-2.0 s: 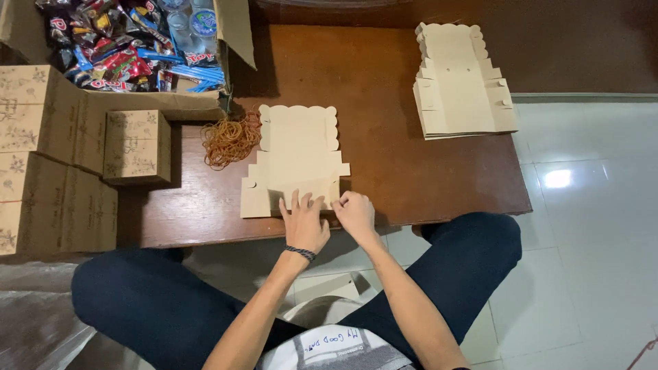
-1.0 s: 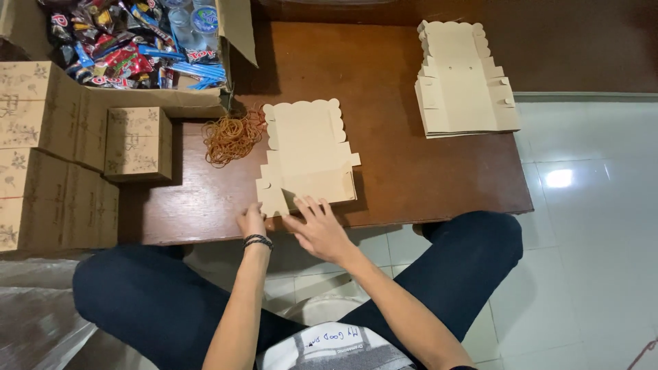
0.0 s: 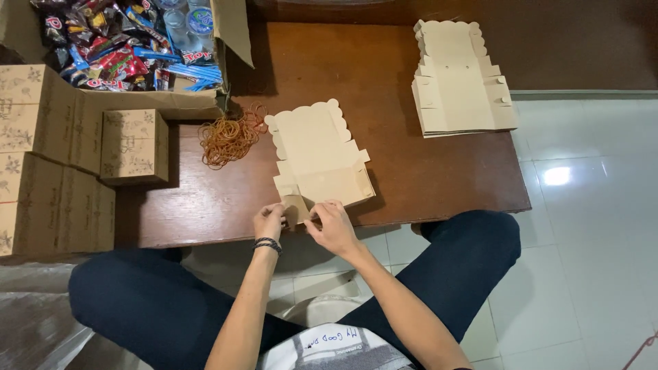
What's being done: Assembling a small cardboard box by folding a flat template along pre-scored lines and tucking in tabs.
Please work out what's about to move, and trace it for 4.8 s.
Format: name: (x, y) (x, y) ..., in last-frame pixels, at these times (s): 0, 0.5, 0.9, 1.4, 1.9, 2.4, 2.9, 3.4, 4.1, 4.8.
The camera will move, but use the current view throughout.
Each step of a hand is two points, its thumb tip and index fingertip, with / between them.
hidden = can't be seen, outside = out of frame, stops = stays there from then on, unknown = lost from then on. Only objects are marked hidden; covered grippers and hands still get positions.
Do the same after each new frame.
scalloped kraft cardboard box template: (317, 159) (319, 159) (319, 159) (319, 158) (319, 158) (319, 158) (318, 159) (317, 159) (316, 163) (308, 174)
left hand: (283, 206)/(283, 205) (302, 211)/(304, 214) (307, 211)/(308, 212) (304, 216)/(305, 216) (302, 214)/(304, 214) (302, 213)/(304, 212) (302, 210)/(302, 212) (302, 210)/(294, 206) (293, 211)/(289, 223) (283, 221)/(279, 226)
right hand: (304, 220)/(311, 218) (305, 217)/(306, 213) (308, 217)/(307, 213) (307, 216)/(307, 215) (305, 216)/(306, 214) (304, 217)/(304, 215) (305, 217)/(302, 215) (311, 222)/(302, 215) (356, 189)/(358, 172) (338, 201)/(365, 184)

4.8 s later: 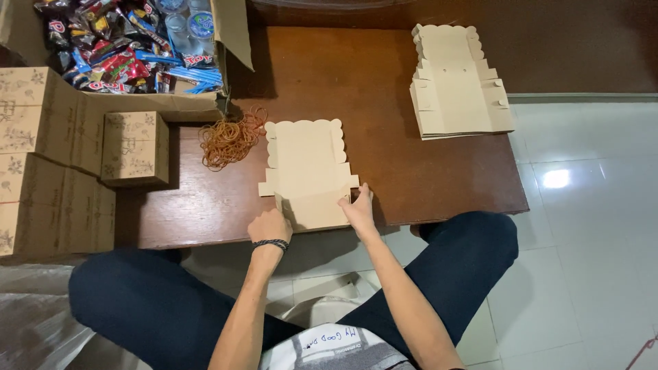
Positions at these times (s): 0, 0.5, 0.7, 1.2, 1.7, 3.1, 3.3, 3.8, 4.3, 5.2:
scalloped kraft cardboard box template: (307, 175) (306, 176) (307, 175) (308, 175) (308, 175) (312, 188) (313, 184) stops
left hand: (282, 221)/(278, 227) (260, 181)/(244, 192) (266, 181)/(260, 185) (280, 172)/(278, 170) (274, 162)/(273, 171) (289, 178)/(273, 169) (274, 170)/(253, 157) (342, 186)/(332, 188) (341, 186)/(338, 186) (342, 188)/(345, 189)
right hand: (337, 202)/(363, 185) (346, 203)/(354, 182) (345, 203)/(347, 182) (343, 203)/(334, 180) (343, 204)/(334, 180) (346, 204)/(346, 180) (346, 204)/(343, 182) (338, 194)/(336, 190) (347, 203)/(341, 183) (355, 190)/(349, 197)

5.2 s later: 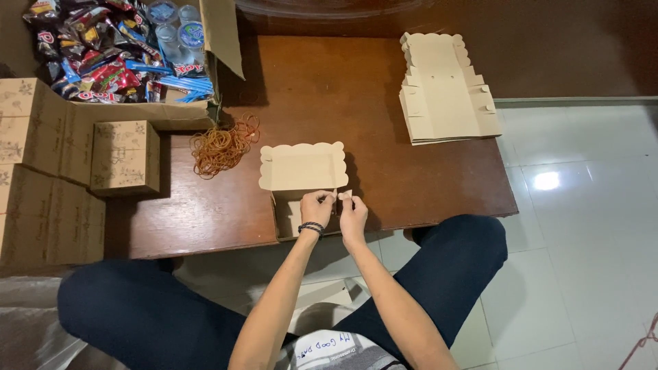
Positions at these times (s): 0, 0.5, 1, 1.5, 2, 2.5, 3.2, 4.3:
left hand: (334, 196)/(338, 197) (336, 196)/(336, 198) (333, 194)/(334, 197) (334, 198)/(337, 199) (331, 199)/(335, 200) (328, 201)/(333, 202) (298, 228)/(296, 214) (291, 224)/(283, 238)
right hand: (347, 197)/(342, 204) (347, 198)/(341, 206) (342, 196)/(339, 205) (340, 194)/(336, 205) (333, 201)/(338, 204) (334, 199)/(338, 202) (333, 196)/(340, 197) (287, 227)/(286, 210)

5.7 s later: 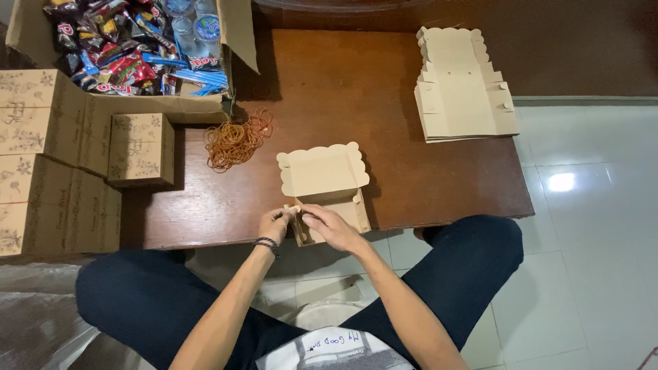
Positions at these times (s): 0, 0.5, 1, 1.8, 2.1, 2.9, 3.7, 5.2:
right hand: (304, 217)/(299, 206) (301, 222)/(298, 208) (297, 227)/(296, 208) (297, 222)/(302, 206) (294, 226)/(299, 205) (297, 225)/(295, 206) (315, 238)/(296, 205) (368, 187)/(373, 169)

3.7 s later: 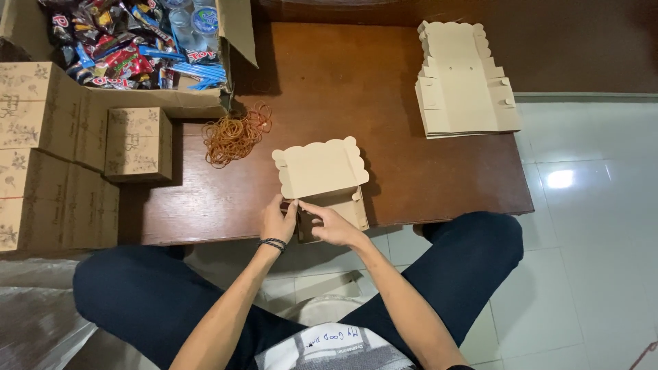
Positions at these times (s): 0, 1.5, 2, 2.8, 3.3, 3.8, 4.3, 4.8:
scalloped kraft cardboard box template: (324, 190) (318, 191) (319, 189) (321, 203) (322, 206) (324, 210) stops
left hand: (300, 200)/(293, 203) (286, 202)/(282, 218) (291, 190)/(289, 190) (275, 191)/(287, 192) (282, 193)/(283, 187) (281, 196)/(289, 191) (284, 197)/(288, 196) (281, 201)/(290, 200)
right hand: (315, 234)/(295, 201) (369, 182)/(373, 165) (350, 178)/(352, 165) (356, 181)/(351, 183) (352, 183)/(352, 176) (353, 190)/(351, 187) (319, 196)/(322, 189) (292, 197)/(301, 197)

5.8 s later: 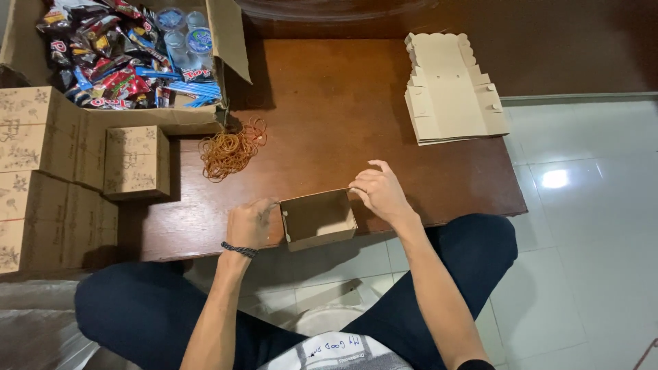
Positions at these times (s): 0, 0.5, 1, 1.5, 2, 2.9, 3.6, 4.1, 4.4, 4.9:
scalloped kraft cardboard box template: (318, 217) (318, 209) (324, 213) (326, 207) (333, 204) (336, 204) (335, 203) (334, 201) (336, 203) (333, 196)
left hand: (268, 207)/(277, 207) (268, 215)/(278, 196) (274, 218)/(275, 219) (277, 210)/(284, 211) (284, 217)/(290, 211) (289, 213)/(296, 211) (286, 218)/(295, 213) (287, 217)/(296, 215) (287, 218)/(298, 216) (305, 219)/(297, 200)
right hand: (351, 190)/(352, 190) (337, 205)/(346, 204) (281, 220)/(288, 222) (281, 219)/(287, 217) (299, 216)/(299, 216) (299, 216)/(301, 218) (300, 220)/(302, 219) (304, 217)/(302, 215) (302, 218)/(302, 214) (310, 216)/(310, 219)

